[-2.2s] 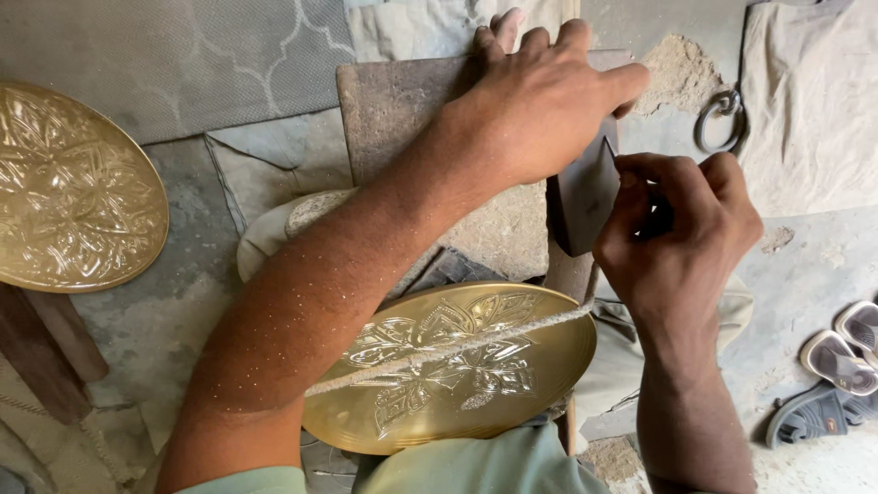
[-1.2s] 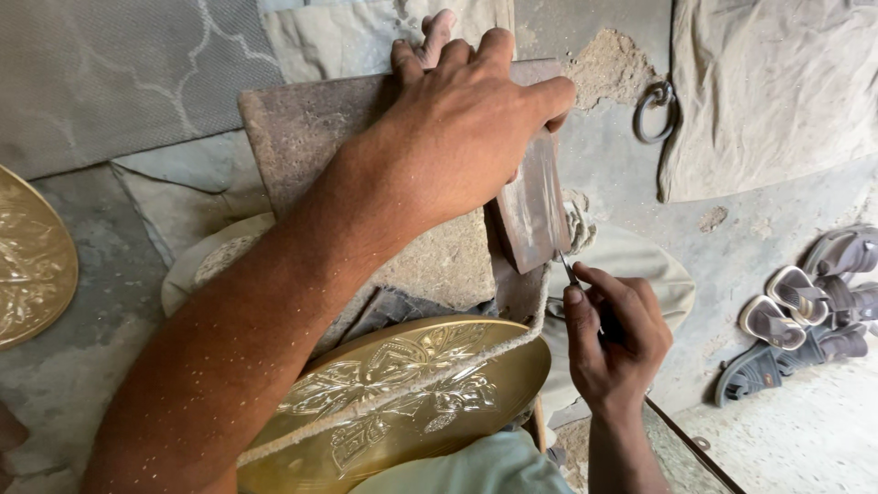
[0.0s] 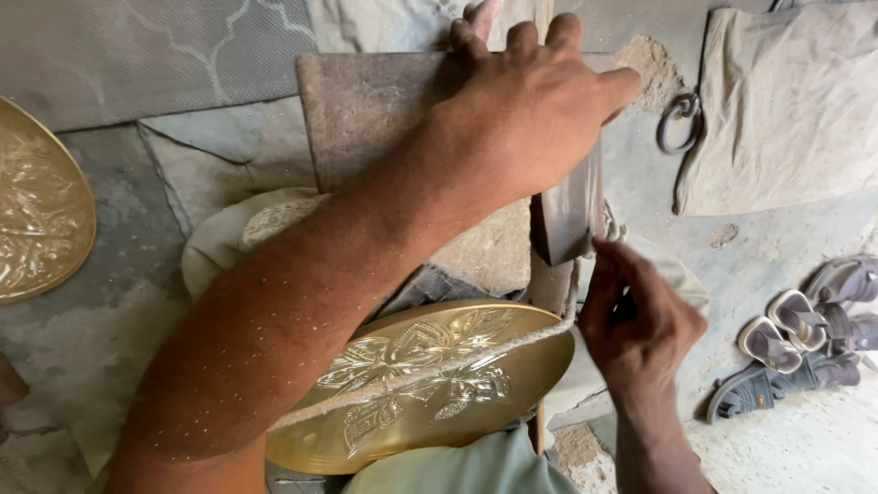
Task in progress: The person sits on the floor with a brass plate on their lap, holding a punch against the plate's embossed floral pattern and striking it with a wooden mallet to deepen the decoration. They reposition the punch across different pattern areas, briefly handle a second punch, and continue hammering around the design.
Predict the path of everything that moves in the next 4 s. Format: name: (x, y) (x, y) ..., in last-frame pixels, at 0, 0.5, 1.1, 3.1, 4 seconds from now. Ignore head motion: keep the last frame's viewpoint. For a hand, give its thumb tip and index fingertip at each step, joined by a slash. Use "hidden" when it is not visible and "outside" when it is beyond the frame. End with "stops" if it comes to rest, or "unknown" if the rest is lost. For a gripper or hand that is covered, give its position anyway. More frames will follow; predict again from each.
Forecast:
brown rectangular sharpening stone: (569, 199) (570, 193) (566, 193) (25, 465) (202, 375)
thin metal engraving punch: (613, 288) (620, 245) (611, 285) hidden (534, 410)
left hand: (574, 98)/(602, 95) (585, 99)/(607, 91) (571, 102)/(590, 106) (104, 449)/outside (204, 397)/(155, 387)
right hand: (610, 244)/(602, 229) (608, 211)/(605, 204) (601, 244)/(599, 229) unknown

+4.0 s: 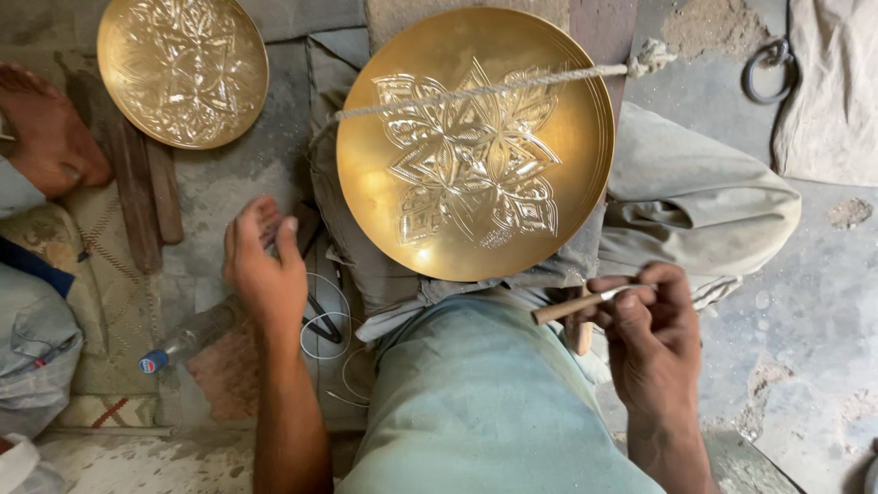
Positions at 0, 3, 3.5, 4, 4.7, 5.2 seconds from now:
thin metal engraving punch: (587, 302) hidden hidden hidden (507, 386) (486, 177)
flat wooden mallet stick: (580, 327) (726, 242) (723, 239) (720, 242) (730, 237) (740, 219)
right hand: (627, 298)/(635, 283) (681, 267)/(699, 261) (678, 272)/(693, 263) (679, 275)/(697, 274) (681, 274)/(696, 268) (683, 256)/(703, 240)

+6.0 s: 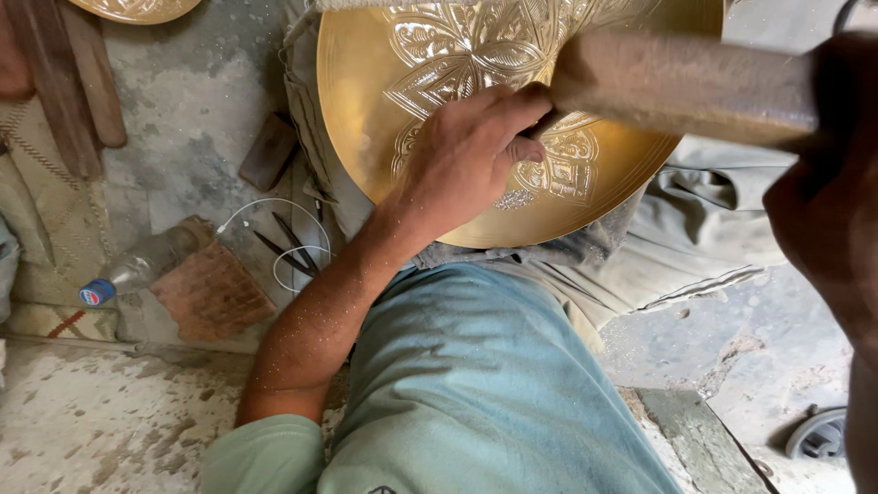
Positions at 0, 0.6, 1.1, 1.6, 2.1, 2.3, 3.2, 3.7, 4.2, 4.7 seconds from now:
thin metal engraving punch: (538, 126) (464, 184) (467, 188) (528, 113) (576, 131) (569, 130) (571, 87) (562, 106) (562, 120) (469, 86)
flat wooden mallet stick: (741, 96) (586, 128) (571, 113) (773, 54) (794, 208) (775, 211) (756, 217) (758, 129) (721, 142) (803, 142)
left hand: (551, 143)/(550, 102) (494, 170)/(481, 156) (490, 164)/(479, 173) (539, 138)/(523, 120) (558, 152)/(578, 116) (563, 160)/(586, 100) (575, 131)/(589, 84) (558, 142)/(568, 81) (550, 143)/(565, 98) (505, 112)/(478, 85)
right hand: (767, 147)/(801, 103) (692, 153)/(645, 47) (694, 151)/(658, 50) (749, 142)/(753, 66) (754, 257)/(788, 213) (748, 275)/(798, 228) (677, 272)/(734, 239) (785, 200)/(814, 142) (773, 194)/(765, 183) (774, 221)/(769, 192)

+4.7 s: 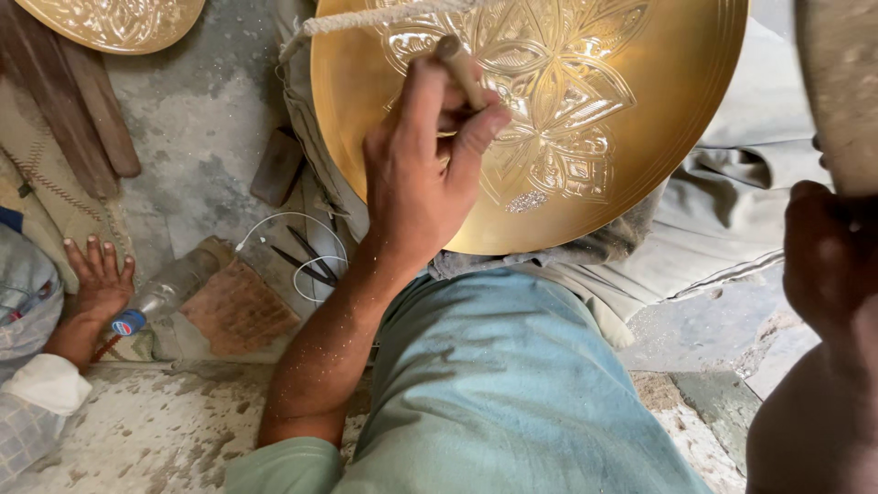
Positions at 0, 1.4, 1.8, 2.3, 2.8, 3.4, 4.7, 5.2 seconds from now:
thin metal engraving punch: (472, 86) (542, 142) (569, 196) (556, 130) (543, 122) (478, 129) (463, 116) (492, 137)
flat wooden mallet stick: (844, 110) (704, 151) (652, 259) (730, 244) (686, 148) (641, 90) (757, 63) (743, 74)
left hand: (513, 110)/(481, 85) (522, 153)/(552, 124) (539, 168)/(559, 173) (524, 146)/(570, 118) (516, 134)/(553, 111) (503, 134)/(469, 108) (497, 137)/(472, 114) (527, 154)/(503, 138)
right hand: (814, 197)/(808, 167) (753, 180)/(790, 128) (640, 276)/(696, 256) (687, 270)/(735, 249) (727, 181)/(740, 135) (773, 113)/(732, 61) (774, 134)/(781, 92) (765, 127)/(777, 86)

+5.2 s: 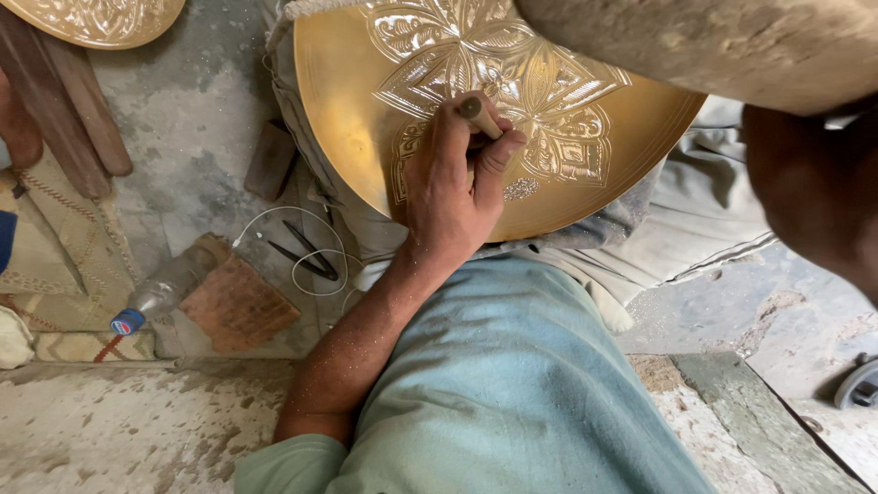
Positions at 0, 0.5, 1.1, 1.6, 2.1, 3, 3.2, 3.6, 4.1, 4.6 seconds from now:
thin metal engraving punch: (486, 122) (544, 115) (555, 126) (556, 135) (549, 146) (547, 147) (551, 147) (550, 148) (548, 154) (538, 129)
flat wooden mallet stick: (741, 48) (787, 55) (822, 107) (810, 129) (709, 142) (802, 150) (803, 155) (798, 154) (699, 161) (730, 176)
left hand: (522, 138)/(497, 122) (549, 138)/(550, 93) (552, 152)/(574, 109) (551, 162)/(569, 112) (547, 169)/(574, 117) (536, 177)/(561, 130) (535, 178)/(568, 129) (532, 180)/(565, 130) (532, 180)/(569, 127) (527, 146)/(541, 106)
right hand: (763, 102)/(775, 59) (766, 112)/(785, 74) (752, 136)/(771, 107) (733, 148)/(754, 123) (727, 155)/(755, 127) (739, 183)/(761, 163) (740, 183)/(742, 173) (736, 190)/(724, 187) (741, 188)/(736, 169) (715, 215)/(737, 179)

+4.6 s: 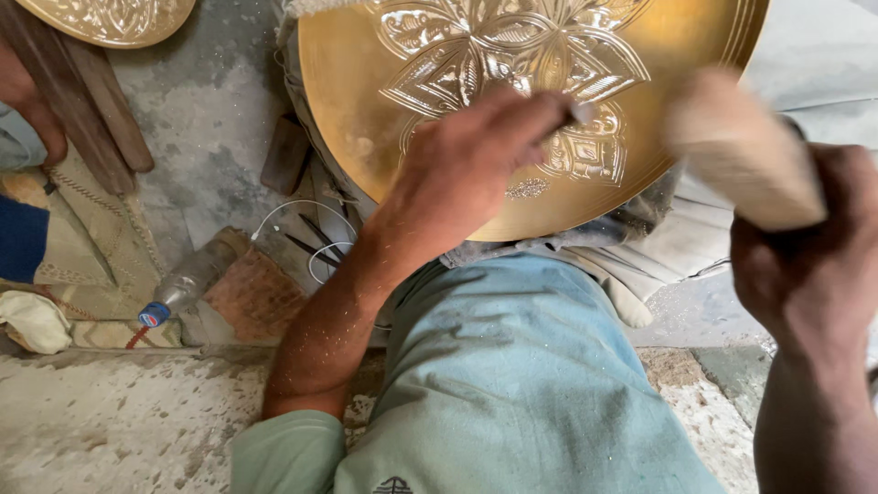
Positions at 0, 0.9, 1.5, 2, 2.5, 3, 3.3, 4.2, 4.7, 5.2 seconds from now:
thin metal engraving punch: (556, 123) (508, 111) (472, 116) (467, 147) (477, 124) (465, 182) (469, 154) (481, 160) (459, 154) (431, 147)
flat wooden mallet stick: (761, 167) (673, 53) (612, 46) (605, 73) (615, 49) (596, 86) (615, 88) (630, 105) (594, 142) (785, 80)
left hand: (544, 140)/(559, 100) (520, 119)/(507, 71) (503, 128)/(477, 126) (502, 133)/(474, 130) (503, 130)/(476, 127) (499, 146)/(481, 145) (497, 153)/(481, 140) (504, 163)/(483, 175) (496, 169)/(482, 156) (464, 153)/(440, 141)
right hand: (743, 210)/(769, 171) (756, 113)/(769, 87) (735, 92)/(728, 49) (737, 92)/(705, 32) (753, 91)/(681, 17) (750, 117)/(692, 12) (778, 106)/(689, 9) (755, 117)/(706, 46) (760, 127)/(689, 39) (790, 159)/(794, 72)

